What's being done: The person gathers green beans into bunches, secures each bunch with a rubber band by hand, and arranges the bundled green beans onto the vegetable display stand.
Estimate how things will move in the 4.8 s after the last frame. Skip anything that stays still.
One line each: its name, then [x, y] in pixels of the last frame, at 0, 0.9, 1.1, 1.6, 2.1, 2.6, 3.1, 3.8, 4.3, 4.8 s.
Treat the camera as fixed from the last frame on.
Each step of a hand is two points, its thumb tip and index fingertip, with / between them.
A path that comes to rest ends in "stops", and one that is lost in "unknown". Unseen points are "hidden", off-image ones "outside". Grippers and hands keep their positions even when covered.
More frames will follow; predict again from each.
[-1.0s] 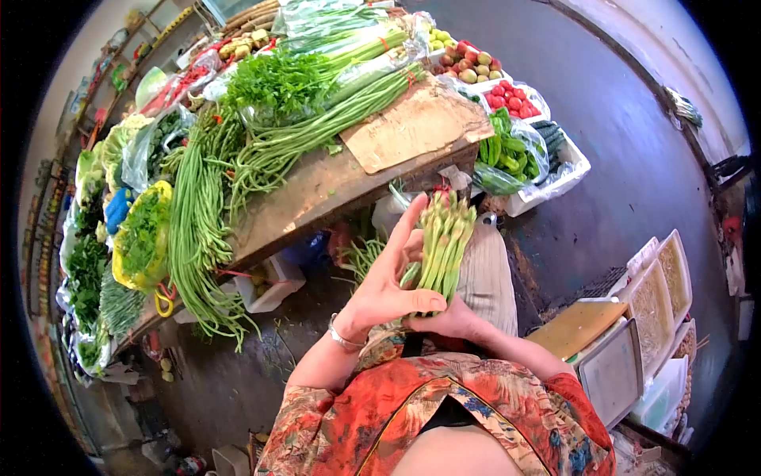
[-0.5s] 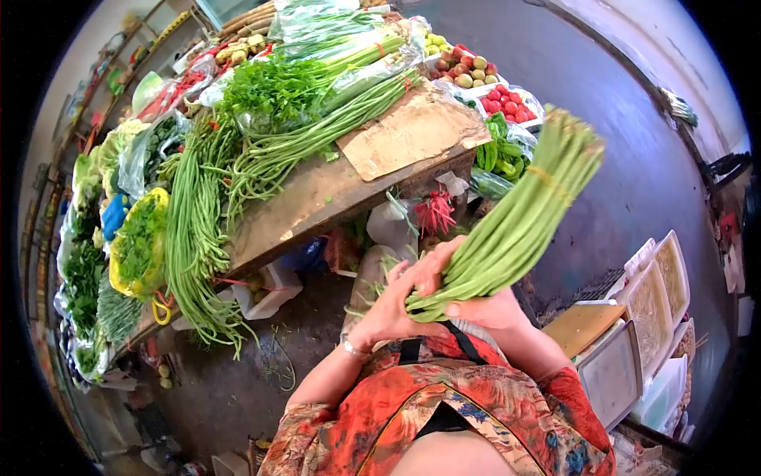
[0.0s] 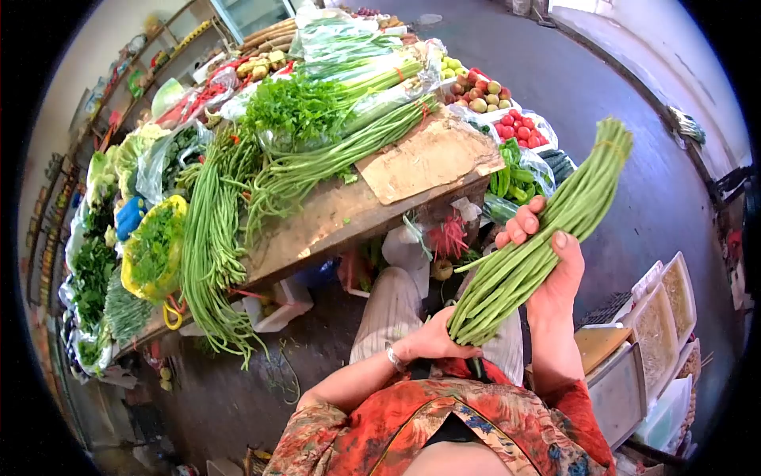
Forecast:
bunch of long green beans: [509, 278] [365, 163] [357, 171] stops
bunch of long green beans: [200, 248] [200, 248] [200, 248] [200, 248] [200, 248] [198, 235] [137, 280] [392, 345] [446, 317] [385, 185]
left hand: [478, 358]/[487, 324] [334, 189]/[331, 171] [316, 175]/[325, 158] [311, 209]/[313, 163] [221, 224]/[195, 202] [209, 208]/[196, 205] [151, 241]/[141, 229] [428, 360]/[438, 292] [431, 372]/[447, 346] [322, 234]/[327, 202]
right hand: [563, 236]/[535, 203] [477, 288]/[468, 284] [472, 286]/[464, 282] [476, 285]/[469, 280] [474, 285]/[468, 279] [478, 290]/[473, 282] [470, 288]/[464, 281] [435, 296]/[430, 240] [533, 225]/[521, 182] [505, 111]/[492, 108]

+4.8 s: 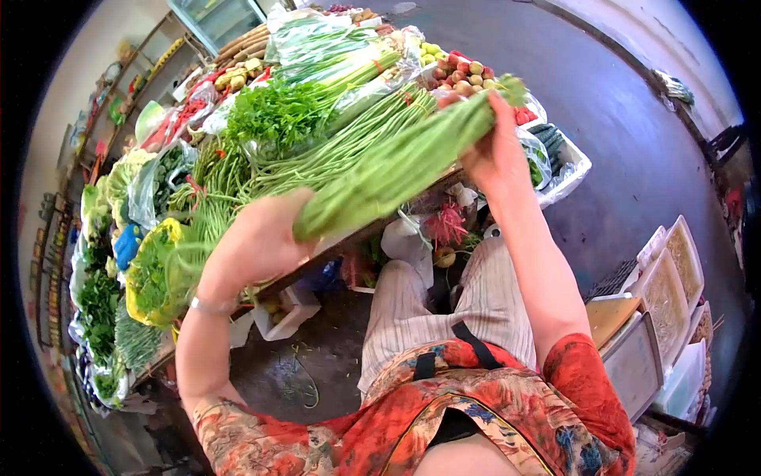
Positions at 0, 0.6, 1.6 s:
bunch of long green beans: [369, 188] [374, 170] [349, 178]
left hand: [315, 242]/[316, 208] [354, 204]/[347, 176] [405, 429]/[425, 441]
right hand: [489, 92]/[475, 90] [456, 274]/[451, 275] [465, 295]/[462, 291]

